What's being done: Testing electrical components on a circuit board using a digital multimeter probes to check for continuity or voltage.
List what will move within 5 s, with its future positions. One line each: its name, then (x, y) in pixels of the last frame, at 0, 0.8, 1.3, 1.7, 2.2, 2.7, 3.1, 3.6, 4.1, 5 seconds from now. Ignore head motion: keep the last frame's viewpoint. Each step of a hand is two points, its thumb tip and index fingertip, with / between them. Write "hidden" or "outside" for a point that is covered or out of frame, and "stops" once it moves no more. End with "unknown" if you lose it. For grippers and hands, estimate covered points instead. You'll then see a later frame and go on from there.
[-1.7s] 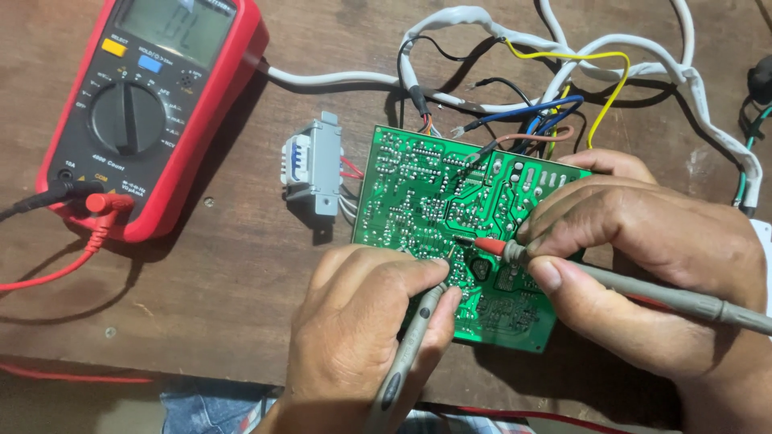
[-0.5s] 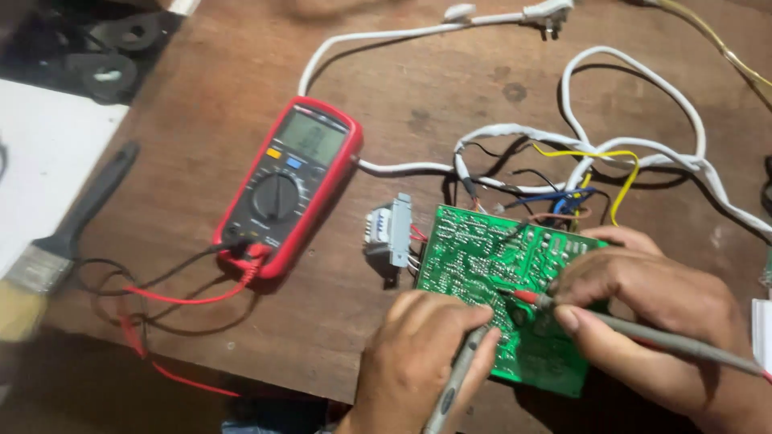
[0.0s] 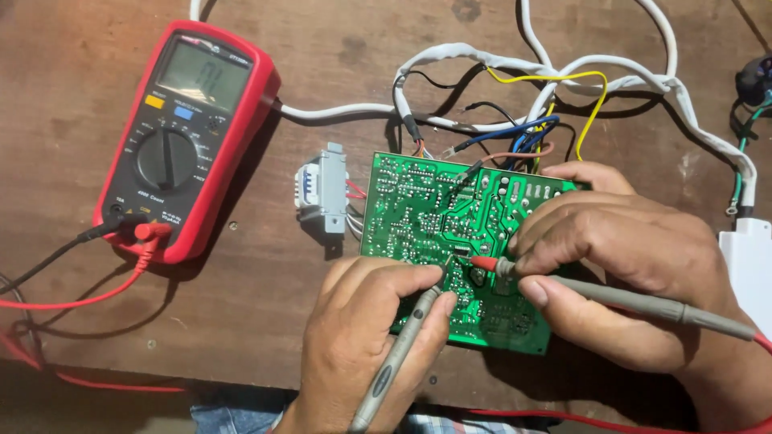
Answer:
grey multimeter probe with red tip: (615, 298) (613, 303) (615, 303) (605, 301) (582, 292) (585, 289) (586, 289) (644, 293) (635, 286) (626, 287)
grey multimeter probe with black tip: (399, 351) (400, 350) (397, 350) (400, 351) (411, 337) (413, 334) (413, 334) (406, 347) (410, 337) (412, 340)
right hand: (524, 281)/(538, 287) (524, 280)/(542, 289) (522, 279)/(540, 288) (522, 284)/(534, 289) (527, 284)/(524, 283) (528, 281)/(524, 281) (526, 281)/(523, 280) (561, 284)/(560, 288) (559, 275)/(556, 280) (555, 277)/(552, 280)

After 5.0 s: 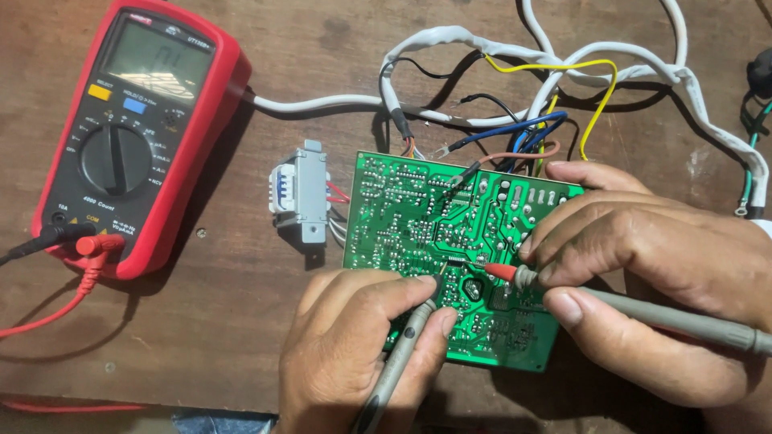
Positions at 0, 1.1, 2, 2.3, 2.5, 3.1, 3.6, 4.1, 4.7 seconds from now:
grey multimeter probe with red tip: (639, 310) (642, 315) (604, 298) (605, 295) (631, 307) (705, 295) (697, 287) (681, 309) (632, 361)
grey multimeter probe with black tip: (397, 362) (407, 372) (415, 362) (413, 358) (399, 375) (338, 394) (318, 407) outside outside
left hand: (450, 313)/(425, 286) (460, 316)/(447, 294) (461, 315)/(448, 295) (459, 311)/(444, 299) (458, 318)/(446, 292) (432, 327)/(420, 297) (413, 337)/(401, 305) (381, 376)/(360, 343) (454, 365)/(444, 359)
right hand: (558, 295)/(554, 298) (552, 291)/(557, 299) (545, 282)/(541, 288) (547, 285)/(541, 288) (549, 290)/(551, 297) (606, 279)/(611, 266) (612, 272)/(613, 255) (606, 300)/(614, 279) (538, 356)/(542, 355)

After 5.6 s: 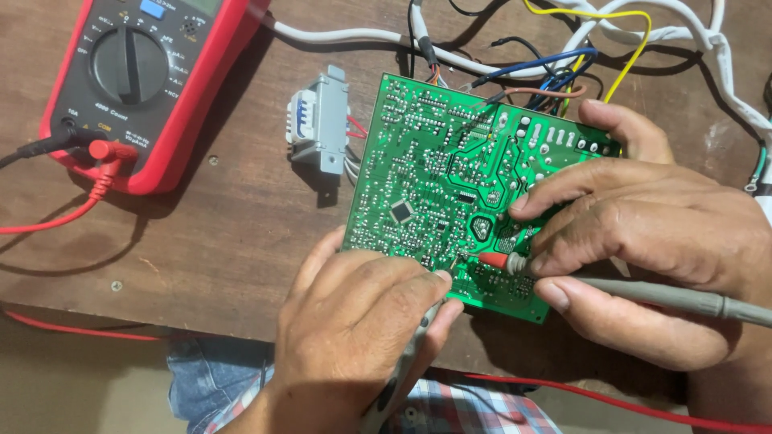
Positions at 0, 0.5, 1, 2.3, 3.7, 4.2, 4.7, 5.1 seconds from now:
grey multimeter probe with red tip: (639, 292) (640, 292) (639, 292) (617, 287) stops
grey multimeter probe with black tip: (405, 359) (406, 358) (406, 357) (388, 352) (393, 345) stops
left hand: (450, 294)/(444, 290) (452, 293)/(445, 289) (453, 292)/(443, 287) (438, 286)/(425, 274) (439, 284)/(426, 270) stops
right hand: (544, 284)/(545, 289) (544, 281)/(547, 290) (540, 282)/(547, 289) (528, 279)/(535, 271) (522, 266)/(527, 273) (522, 265)/(527, 272) (523, 266)/(527, 271) (522, 281)/(529, 270)

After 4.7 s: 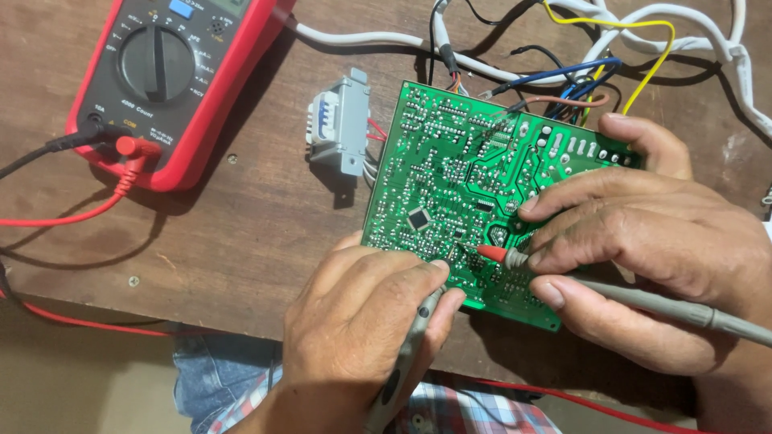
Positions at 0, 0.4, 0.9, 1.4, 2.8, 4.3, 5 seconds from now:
grey multimeter probe with red tip: (633, 298) (632, 300) (615, 298) (613, 298) outside (679, 409) (672, 404)
grey multimeter probe with black tip: (408, 347) (407, 348) (400, 354) (402, 353) (398, 360) (473, 410) (473, 406)
left hand: (455, 284)/(444, 271) (453, 286)/(442, 275) (440, 290)/(434, 278) (444, 289)/(434, 276) (444, 292)/(432, 279) (519, 342)/(508, 341) (519, 342)/(508, 342)
right hand: (539, 276)/(543, 280) (538, 290)/(545, 279) (532, 294)/(537, 283) (533, 292)/(534, 282) (712, 308)/(688, 267) (573, 356)/(596, 352) (570, 356)/(591, 349)

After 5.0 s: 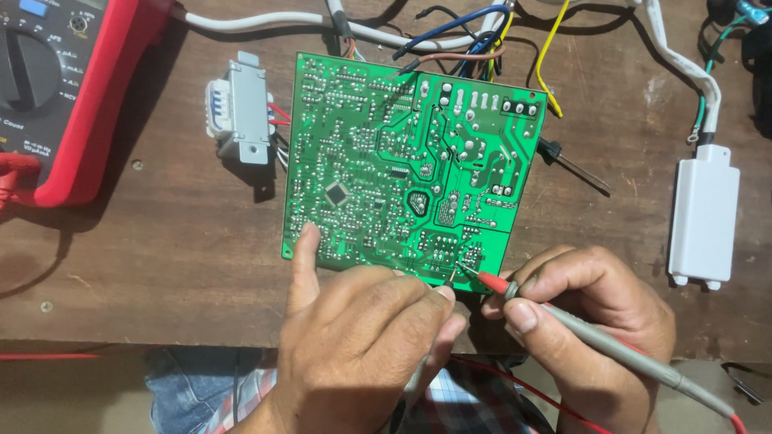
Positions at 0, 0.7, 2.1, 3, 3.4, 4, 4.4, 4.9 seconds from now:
grey multimeter probe with red tip: (606, 345) (612, 343) (611, 348) (606, 342) (602, 337) (529, 286) (531, 285) (608, 343)
left hand: (457, 306)/(446, 308) (454, 305)/(445, 305) (460, 304)/(444, 308) (463, 304)/(451, 303) (466, 301)/(453, 298) (468, 305)/(457, 303) (482, 299)/(459, 299) (466, 300)/(451, 299)
right hand: (510, 313)/(529, 304) (520, 310)/(536, 303) (511, 301)/(520, 284) (510, 302)/(522, 284) (511, 301)/(520, 283) (518, 292)/(490, 267) (512, 289)/(492, 240) (514, 302)/(521, 285)

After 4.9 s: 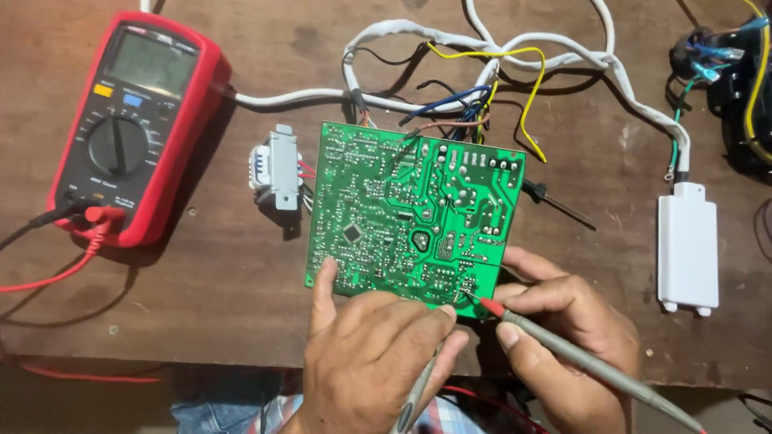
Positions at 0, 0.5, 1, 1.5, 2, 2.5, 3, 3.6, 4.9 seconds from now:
grey multimeter probe with red tip: (585, 362) (575, 358) (553, 349) (529, 312) (587, 362) (586, 366) (577, 363) (581, 357) (593, 337)
grey multimeter probe with black tip: (423, 380) (419, 381) (426, 376) (423, 381) (419, 387) (424, 382) (426, 372) (432, 370) (436, 357)
left hand: (461, 325)/(447, 323) (462, 322)/(446, 319) (462, 330)/(452, 319) (470, 318)/(454, 314) (465, 318)/(448, 316) (466, 325)/(452, 316) (463, 334)/(451, 322) (466, 342)/(451, 328) (470, 320)/(452, 301)
right hand: (503, 326)/(509, 311) (502, 329)/(508, 314) (504, 325)/(499, 308) (506, 306)/(484, 259) (503, 325)/(510, 312) (508, 333)/(517, 316) (509, 337)/(515, 315) (518, 336)/(521, 310) (516, 293)/(520, 265)

